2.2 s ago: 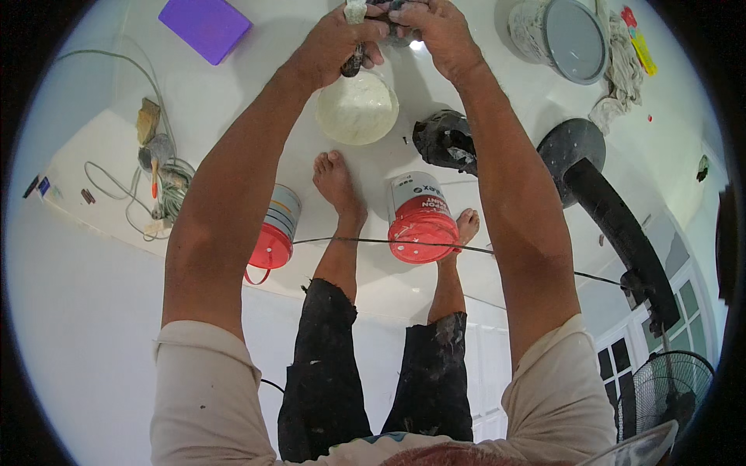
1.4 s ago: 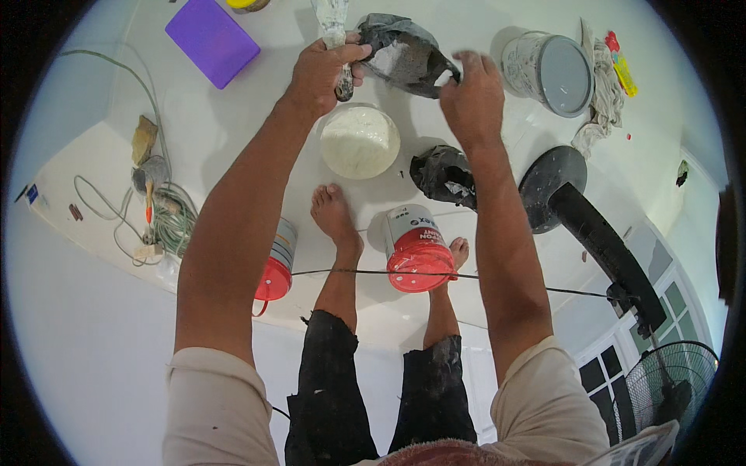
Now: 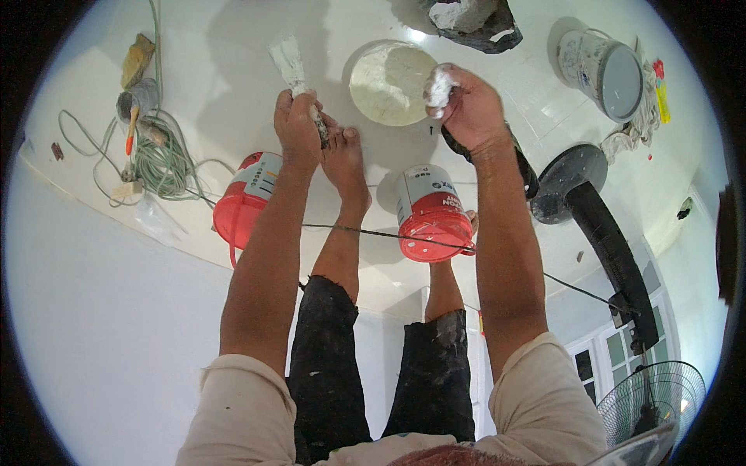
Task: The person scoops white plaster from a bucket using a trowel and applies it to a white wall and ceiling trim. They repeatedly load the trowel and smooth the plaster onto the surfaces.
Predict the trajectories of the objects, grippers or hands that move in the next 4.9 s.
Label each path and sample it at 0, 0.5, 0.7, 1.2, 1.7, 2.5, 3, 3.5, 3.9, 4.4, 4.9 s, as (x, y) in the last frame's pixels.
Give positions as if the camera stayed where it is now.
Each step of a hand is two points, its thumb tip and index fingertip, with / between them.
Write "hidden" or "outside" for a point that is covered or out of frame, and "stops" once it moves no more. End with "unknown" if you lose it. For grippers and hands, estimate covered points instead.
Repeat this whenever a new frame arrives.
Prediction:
round white plaster tub: (393, 84) (393, 84) (393, 84) (393, 84) (393, 84) (393, 84) (393, 84) (398, 84) (398, 81) (470, 248) outside
plaster-covered putty knife: (297, 84) (316, 121) (324, 123) (352, 116) (341, 114) (346, 113) (373, 116) (428, 101) (432, 122) (499, 415) outside
black plastic bag of white powder: (472, 21) (472, 21) (472, 21) (472, 21) outside (459, 14) stops
left hand: (312, 93)/(311, 97) (325, 130)/(330, 129) (342, 132)/(339, 125) (367, 126)/(364, 123) (357, 122)/(354, 122) (362, 122)/(361, 119) (369, 120)/(379, 122) (372, 111)/(373, 116) (366, 110)/(354, 92) (357, 359)/(338, 234) outside
right hand: (450, 70)/(435, 72) (410, 104)/(413, 100) (410, 111)/(412, 103) (408, 107)/(405, 97) (449, 16)/(456, 10) (426, 75)/(427, 69) (396, 130)/(395, 125) (439, 114)/(447, 108) (449, 145)/(457, 127) (515, 422)/(526, 419) outside

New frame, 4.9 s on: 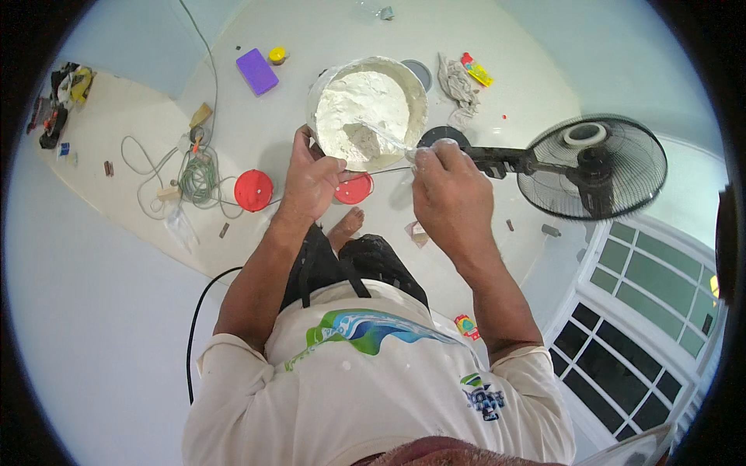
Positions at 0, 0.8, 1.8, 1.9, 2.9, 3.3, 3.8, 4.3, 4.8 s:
round white plaster tub: (368, 113) (414, 166) (425, 177) (430, 176) (445, 177) (451, 170) (453, 176) stops
plaster-covered putty knife: (402, 148) (434, 239) (435, 265) (441, 266) (451, 261) (470, 257) (465, 252) (456, 255) (469, 260)
left hand: (341, 162)/(326, 123) (369, 226)/(362, 168) (376, 240)/(376, 173) (379, 237)/(379, 171) (388, 238)/(394, 163) (396, 231)/(402, 155) (401, 234)/(406, 163) (407, 213)/(403, 161) (408, 212)/(407, 158)
right hand: (422, 176)/(421, 163) (442, 276)/(448, 258) (455, 291)/(462, 277) (453, 296)/(458, 283) (462, 288)/(470, 273) (479, 294)/(488, 277) (480, 282)/(485, 271) (460, 290)/(470, 274) (481, 297)/(488, 286)

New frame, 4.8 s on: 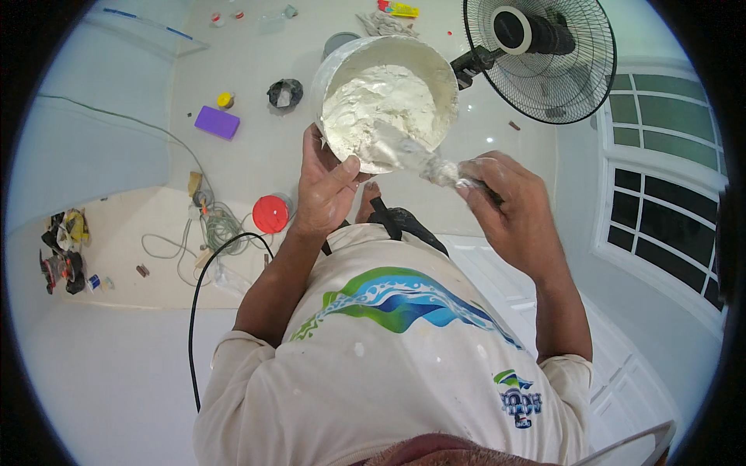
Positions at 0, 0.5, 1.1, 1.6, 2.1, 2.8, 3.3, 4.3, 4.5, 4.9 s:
round white plaster tub: (386, 104) (386, 106) (393, 108) (392, 105) (390, 104) (404, 103) (409, 109) (414, 100) (428, 107) (487, 155)
plaster-covered putty knife: (434, 168) (421, 175) (415, 148) (397, 164) (416, 168) (429, 171) (443, 175) (438, 180) (458, 183) (484, 227)
left hand: (356, 158)/(337, 117) (357, 163)/(337, 119) (365, 163)/(347, 119) (369, 165)/(348, 118) (365, 164)/(345, 117) (377, 163)/(358, 113) (383, 165)/(364, 117) (380, 154)/(366, 106) (392, 155)/(381, 108) (452, 187)/(444, 141)
right hand: (465, 196)/(467, 183) (457, 193)/(452, 178) (440, 201)/(433, 172) (426, 223)/(420, 193) (443, 216)/(435, 183) (445, 217)/(447, 194) (458, 197)/(461, 187) (460, 207)/(465, 198) (475, 213)/(479, 204) (493, 257)/(500, 245)

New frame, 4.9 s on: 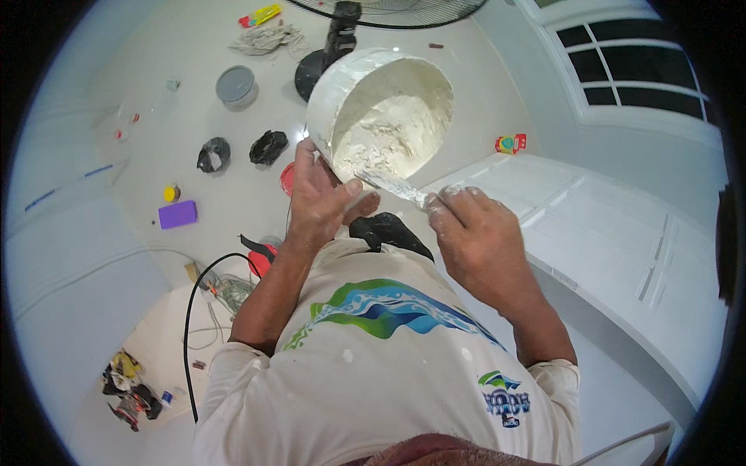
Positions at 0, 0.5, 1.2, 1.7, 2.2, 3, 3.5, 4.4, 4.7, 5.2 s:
round white plaster tub: (381, 116) (496, 140) (553, 136) (569, 109) (578, 84) (604, 95) (610, 119) (622, 149) (613, 149) (600, 148)
plaster-covered putty knife: (416, 197) (506, 206) (567, 186) (583, 146) (592, 109) (603, 110) (614, 117) (619, 135) (610, 134) (597, 132)
left hand: (359, 178)/(333, 130) (471, 174)/(453, 128) (533, 152)/(525, 117) (556, 118)/(547, 91) (566, 76)/(558, 66) (593, 77)/(593, 78) (604, 100)/(602, 104) (617, 128)/(617, 138) (616, 136)/(609, 144) (606, 139)/(597, 146)
right hand: (444, 222)/(443, 207) (520, 231)/(521, 217) (573, 204)/(573, 199) (585, 161)/(586, 156) (597, 121)/(597, 115) (606, 121)/(608, 118) (616, 123)/(619, 122) (621, 134)/(621, 138) (612, 133)/(610, 137) (600, 133)/(596, 135)

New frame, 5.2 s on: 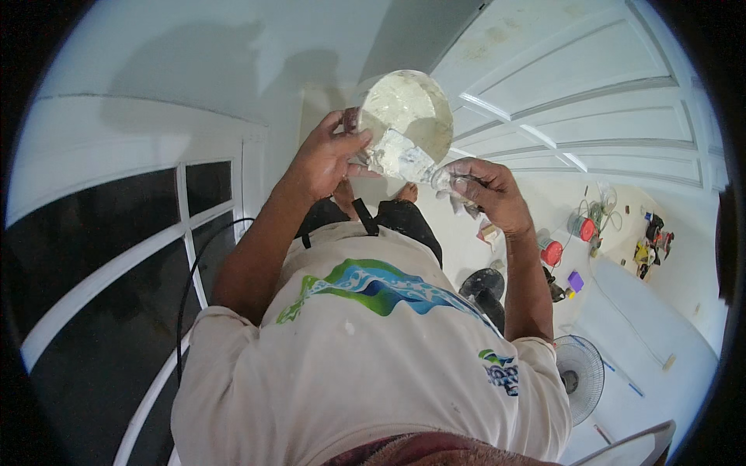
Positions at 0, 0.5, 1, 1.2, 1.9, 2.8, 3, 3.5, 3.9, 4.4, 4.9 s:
round white plaster tub: (403, 122) (337, 124) (296, 141) (296, 138) (301, 135) (315, 126) (316, 127) stops
plaster-covered putty knife: (435, 176) (460, 105) (436, 78) (439, 72) (425, 74) (440, 87) (438, 87) (481, 89) (494, 84) (476, 86) (509, 92)
left hand: (365, 130)/(363, 114) (299, 146)/(305, 124) (262, 162)/(268, 143) (260, 157)/(268, 139) (264, 151)/(272, 133) (280, 142)/(287, 124) (282, 143)/(286, 124) stops
right hand: (456, 182)/(443, 173) (456, 118)/(452, 106) (422, 82)/(442, 81) (424, 77)/(443, 76) (412, 80)/(425, 85) (428, 99)/(439, 106) (427, 99)/(440, 103) (485, 107)/(495, 94) (500, 100)/(509, 93) (479, 105)/(489, 99) (509, 101)/(519, 99)

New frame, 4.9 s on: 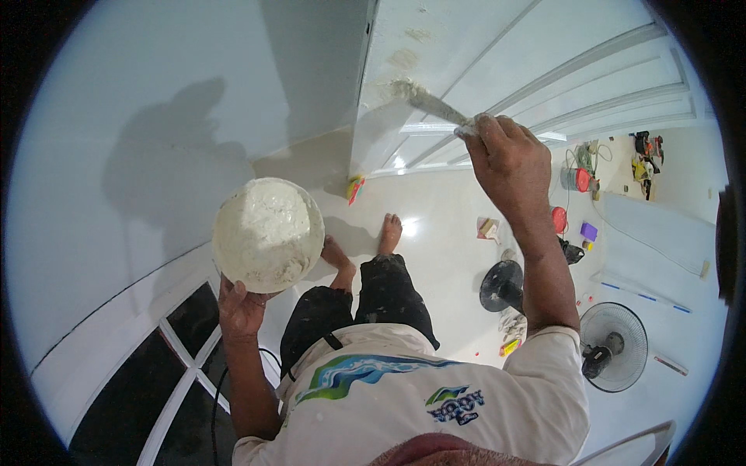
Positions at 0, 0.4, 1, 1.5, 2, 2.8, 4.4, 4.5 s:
round white plaster tub: (268, 235) (268, 235) (271, 225) (246, 227) (222, 234) (180, 258) (173, 265) (172, 261)
plaster-covered putty knife: (459, 120) (452, 86) (441, 106) (415, 141) (364, 143) (331, 92) (314, 120) (327, 121)
left hand: (240, 283)/(239, 246) (239, 283)/(239, 246) (240, 277)/(243, 237) (217, 281)/(218, 242) (196, 287)/(197, 250) (166, 316)/(166, 275) (163, 326)/(157, 277) (163, 325)/(157, 277)
right hand: (462, 134)/(475, 125) (465, 98)/(473, 83) (449, 122)/(463, 115) (404, 154)/(404, 162) (354, 155)/(352, 166) (311, 79)/(296, 94) (344, 88)/(292, 93) (348, 98)/(295, 106)

